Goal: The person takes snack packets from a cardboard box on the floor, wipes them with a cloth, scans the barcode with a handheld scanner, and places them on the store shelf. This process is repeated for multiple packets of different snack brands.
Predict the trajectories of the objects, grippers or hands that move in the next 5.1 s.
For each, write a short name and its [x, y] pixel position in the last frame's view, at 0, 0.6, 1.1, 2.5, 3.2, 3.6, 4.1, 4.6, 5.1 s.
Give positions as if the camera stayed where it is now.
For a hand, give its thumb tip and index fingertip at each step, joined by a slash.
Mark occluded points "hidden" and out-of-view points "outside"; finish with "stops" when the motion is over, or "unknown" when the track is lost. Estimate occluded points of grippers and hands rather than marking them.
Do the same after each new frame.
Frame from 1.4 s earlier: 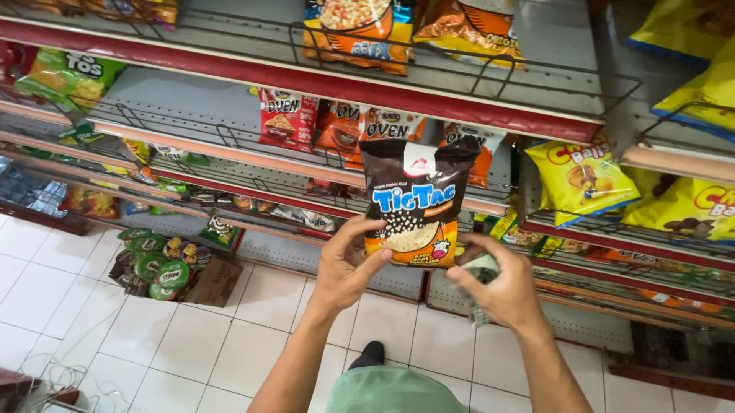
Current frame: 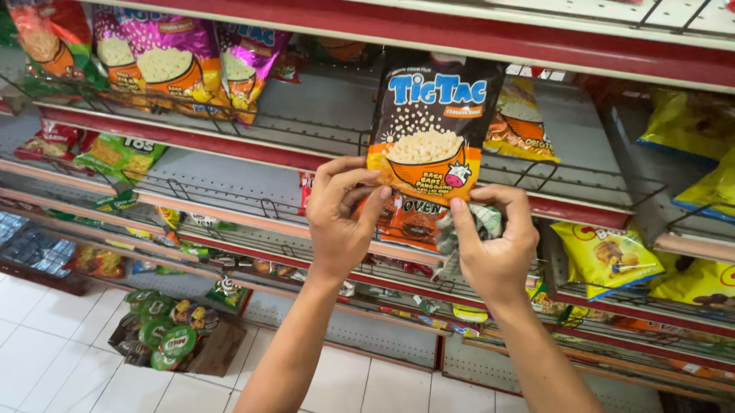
black and orange TicTac snack packet: [434, 126] [426, 95] [427, 97] [433, 103] hidden hidden hidden hidden hidden
green and white checked cloth: [469, 233] [462, 193] [461, 181] [462, 179] outside outside outside outside outside
left hand: [384, 188]/[373, 170] [380, 138]/[379, 124] [388, 144]/[383, 129] [414, 155]/[397, 128] [567, 401]/[583, 397] outside outside outside outside
right hand: [458, 201]/[480, 190] [445, 168]/[456, 133] [441, 162]/[451, 135] [439, 168]/[457, 127] outside outside outside outside outside

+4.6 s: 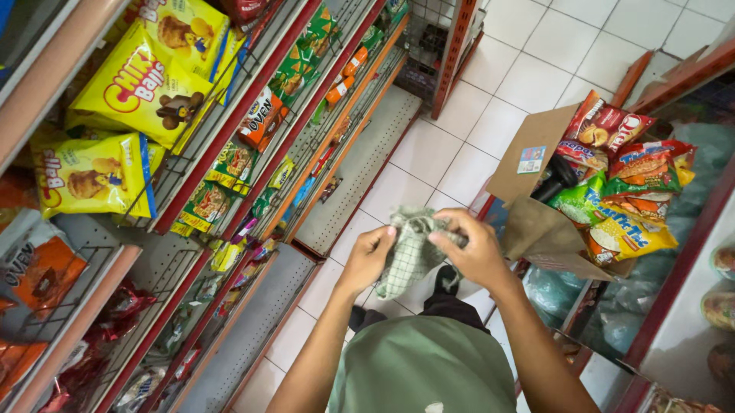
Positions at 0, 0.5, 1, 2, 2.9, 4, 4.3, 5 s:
green and white checked cloth: [410, 249] [405, 254] [412, 227] [412, 226] [449, 239] [450, 224] [479, 254] [537, 279]
left hand: [393, 231]/[398, 248] [391, 231]/[405, 242] [353, 221]/[374, 219] [408, 243]/[404, 212] [415, 242]/[408, 232] [445, 187]/[449, 170] [463, 237]/[465, 207] [567, 210]/[582, 190]
right hand: [432, 238]/[436, 218] [427, 234]/[432, 214] [473, 225]/[473, 232] [427, 248]/[426, 236] [482, 235]/[485, 223] [458, 243]/[477, 233] [481, 262]/[499, 226] [554, 282]/[557, 291]

